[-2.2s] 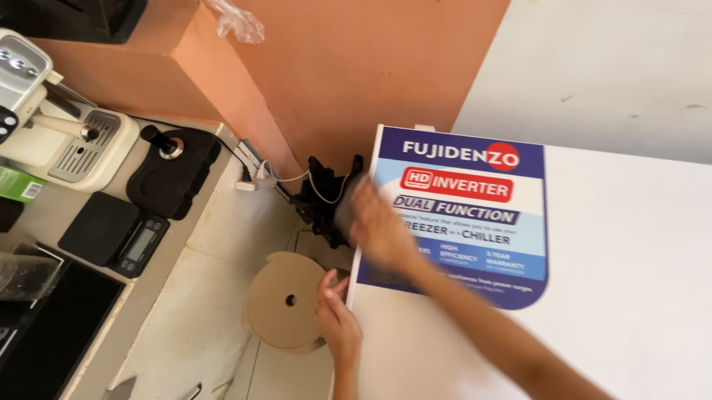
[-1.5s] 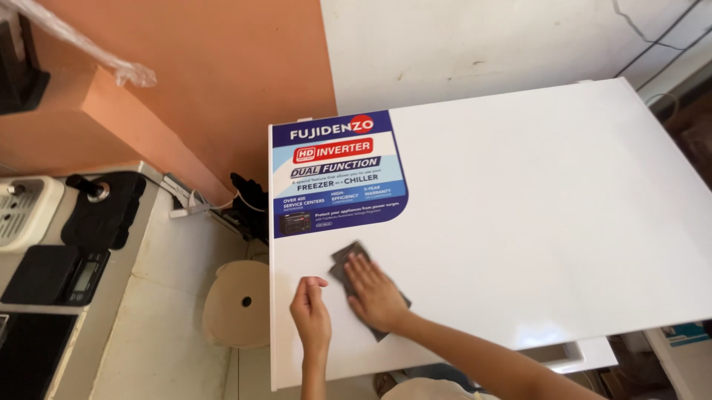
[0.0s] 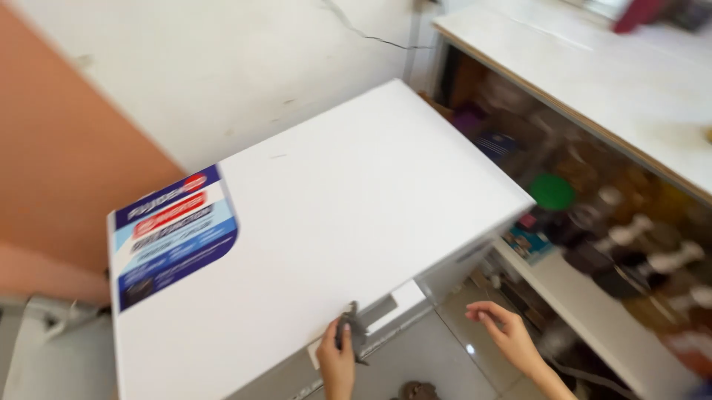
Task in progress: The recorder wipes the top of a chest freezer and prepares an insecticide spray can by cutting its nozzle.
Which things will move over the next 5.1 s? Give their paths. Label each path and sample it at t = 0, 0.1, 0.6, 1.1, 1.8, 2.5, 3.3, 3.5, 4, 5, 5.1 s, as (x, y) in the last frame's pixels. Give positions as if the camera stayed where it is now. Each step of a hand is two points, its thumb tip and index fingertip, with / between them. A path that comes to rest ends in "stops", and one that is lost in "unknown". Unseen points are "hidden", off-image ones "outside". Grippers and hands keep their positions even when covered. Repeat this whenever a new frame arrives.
dark grey cloth: (354, 331) (384, 322) (542, 277) (566, 269) stops
green insecticide spray can: hidden outside outside outside (487, 300) outside outside outside outside outside outside
left hand: (343, 327)/(338, 319) (381, 314)/(375, 306) (573, 257)/(562, 246) (637, 184)/(623, 180) (538, 386)/(487, 322) outside outside outside outside outside outside
right hand: (478, 314)/(468, 308) (489, 329)/(477, 323) outside outside (567, 277)/(466, 258) outside outside outside outside outside outside

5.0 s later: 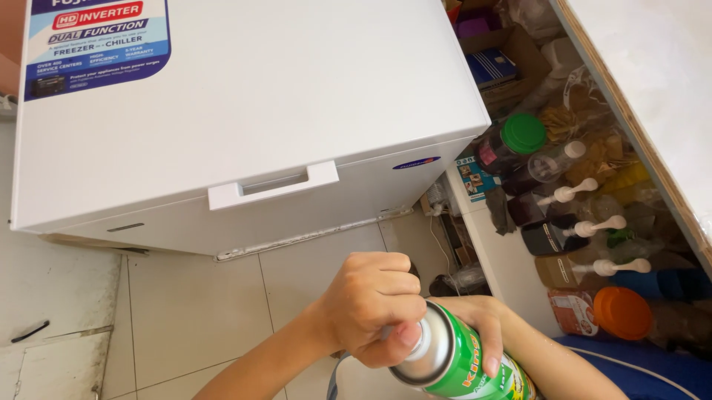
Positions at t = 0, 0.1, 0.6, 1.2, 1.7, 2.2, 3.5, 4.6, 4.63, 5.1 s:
green insecticide spray can: (467, 364) (469, 361) (473, 352) (448, 356) (483, 319) (486, 307) (476, 207) outside outside outside
left hand: (415, 325)/(392, 320) (432, 353)/(402, 313) (445, 349)/(400, 308) (374, 287)/(344, 323) (374, 262)/(376, 263) (359, 299)/(361, 291) (497, 238)/(495, 219) outside outside outside
right hand: (498, 374)/(420, 366) (498, 372)/(426, 357) (484, 359)/(404, 342) (448, 363)/(381, 320) (457, 317)/(394, 273) (449, 337)/(400, 267) (577, 197)/(576, 176) outside outside outside

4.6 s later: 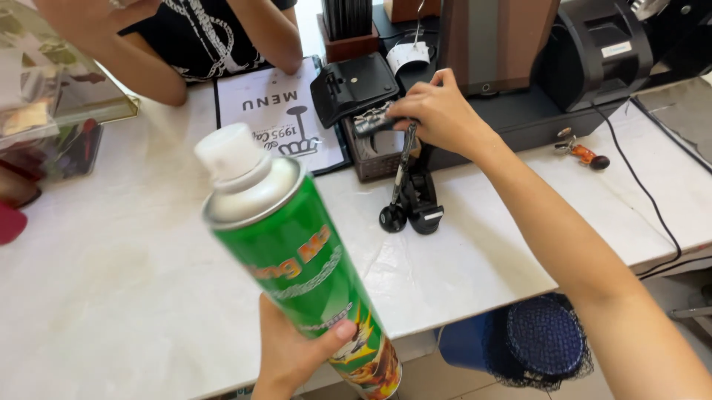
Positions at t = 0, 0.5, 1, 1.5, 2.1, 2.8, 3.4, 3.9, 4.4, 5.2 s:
green insecticide spray can: (303, 272) (305, 266) (310, 254) (344, 245) (355, 245) (330, 251) (330, 248) (347, 246) (321, 247) (246, 245)
blue-handled scissors: hidden (355, 90) (355, 90) (355, 90) (369, 89) (385, 88) (386, 90) (368, 95) (366, 106) (365, 12)
black hole punch: (354, 86) (312, 100) (271, 133) stops
black-and-white patterned pouch: (375, 119) (368, 109) (372, 109) (373, 100) (373, 86) (356, 141) stops
left hand: (353, 324)/(335, 282) (358, 312)/(333, 264) (350, 294)/(335, 269) (375, 302)/(343, 247) (378, 309)/(339, 244) (363, 312)/(332, 255) (362, 310)/(329, 255) (369, 315)/(333, 251) (350, 312)/(307, 255) (272, 310)/(207, 273)
right hand: (400, 132)/(392, 119) (387, 119)/(390, 119) (386, 126)/(381, 123) (378, 127)/(373, 110) (369, 111)/(376, 114) (386, 83)/(396, 89) (386, 91)/(398, 94) (362, 107)/(378, 102) (369, 116)/(384, 102) (389, 33)/outside

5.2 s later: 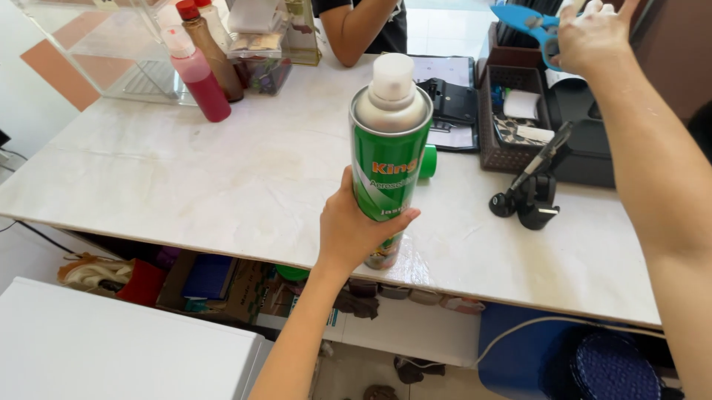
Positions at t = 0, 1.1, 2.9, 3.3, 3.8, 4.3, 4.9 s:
green insecticide spray can: (387, 178) (381, 177) (467, 226) (479, 239) (488, 238) (496, 213) (415, 264)
blue-handled scissors: (545, 30) (639, 244) outside outside hidden hidden (634, 235)
blue scissor blade sheath: (516, 17) (281, 213) (389, 166) stops
left hand: (417, 214)/(376, 174) (292, 230)/(266, 219) (488, 251)/(486, 163) (499, 268)/(506, 179) (505, 271)/(514, 183) (513, 246)/(528, 163) (452, 292)/(412, 219)
right hand: (557, 54)/(579, 4) (640, 305)/(642, 241) outside outside unknown

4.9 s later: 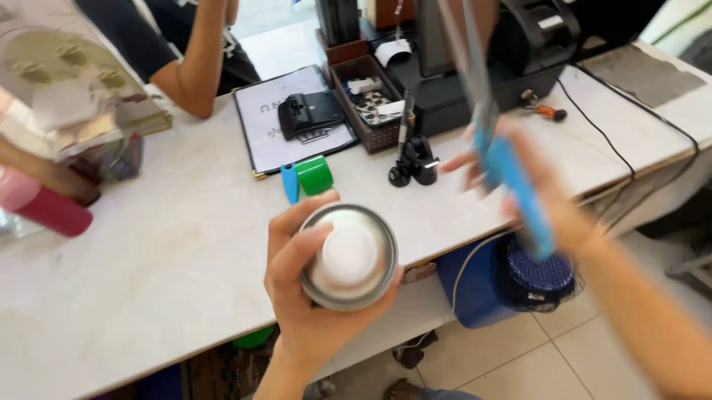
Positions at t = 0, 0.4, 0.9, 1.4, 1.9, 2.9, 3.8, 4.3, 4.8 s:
green insecticide spray can: (347, 258) (365, 349) outside outside outside outside outside outside outside
blue-handled scissors: (492, 144) (398, 295) (349, 369) outside outside outside outside outside outside
left hand: (393, 263)/(321, 220) (379, 370)/(306, 296) outside outside outside outside outside outside outside
right hand: (503, 204)/(469, 132) (412, 392)/(368, 291) outside/(318, 365) outside outside outside outside outside outside

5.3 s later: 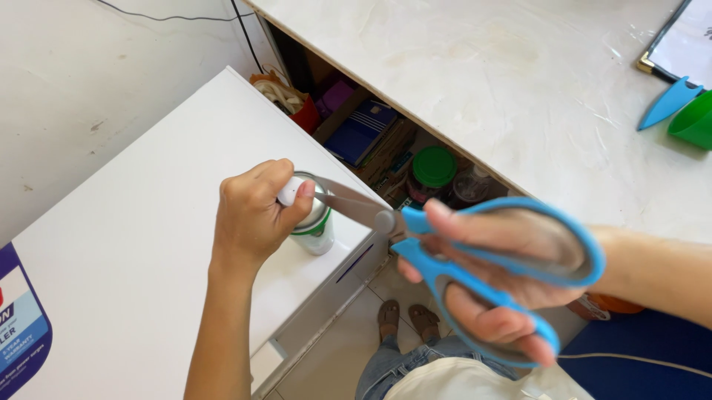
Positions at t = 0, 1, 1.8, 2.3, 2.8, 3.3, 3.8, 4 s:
green insecticide spray can: (310, 218) (285, 218) (281, 217) (278, 218) (274, 217) (287, 216) stops
blue-handled scissors: (405, 230) (371, 257) (358, 246) (339, 242) (325, 262) (333, 233) (336, 163) (294, 171)
left hand: (314, 177)/(280, 194) (263, 170)/(236, 194) (280, 190)/(232, 203) (264, 174)/(234, 196) (257, 172)/(230, 195) (266, 175)/(238, 196) (235, 155)/(246, 195) (222, 158)/(251, 188)
right hand: (437, 199)/(415, 286) (412, 247)/(380, 306) (404, 221)/(377, 296) (376, 218)/(349, 303) (355, 259)/(330, 315) (340, 251)/(333, 287) (314, 218)/(314, 165) (287, 236)/(281, 160)

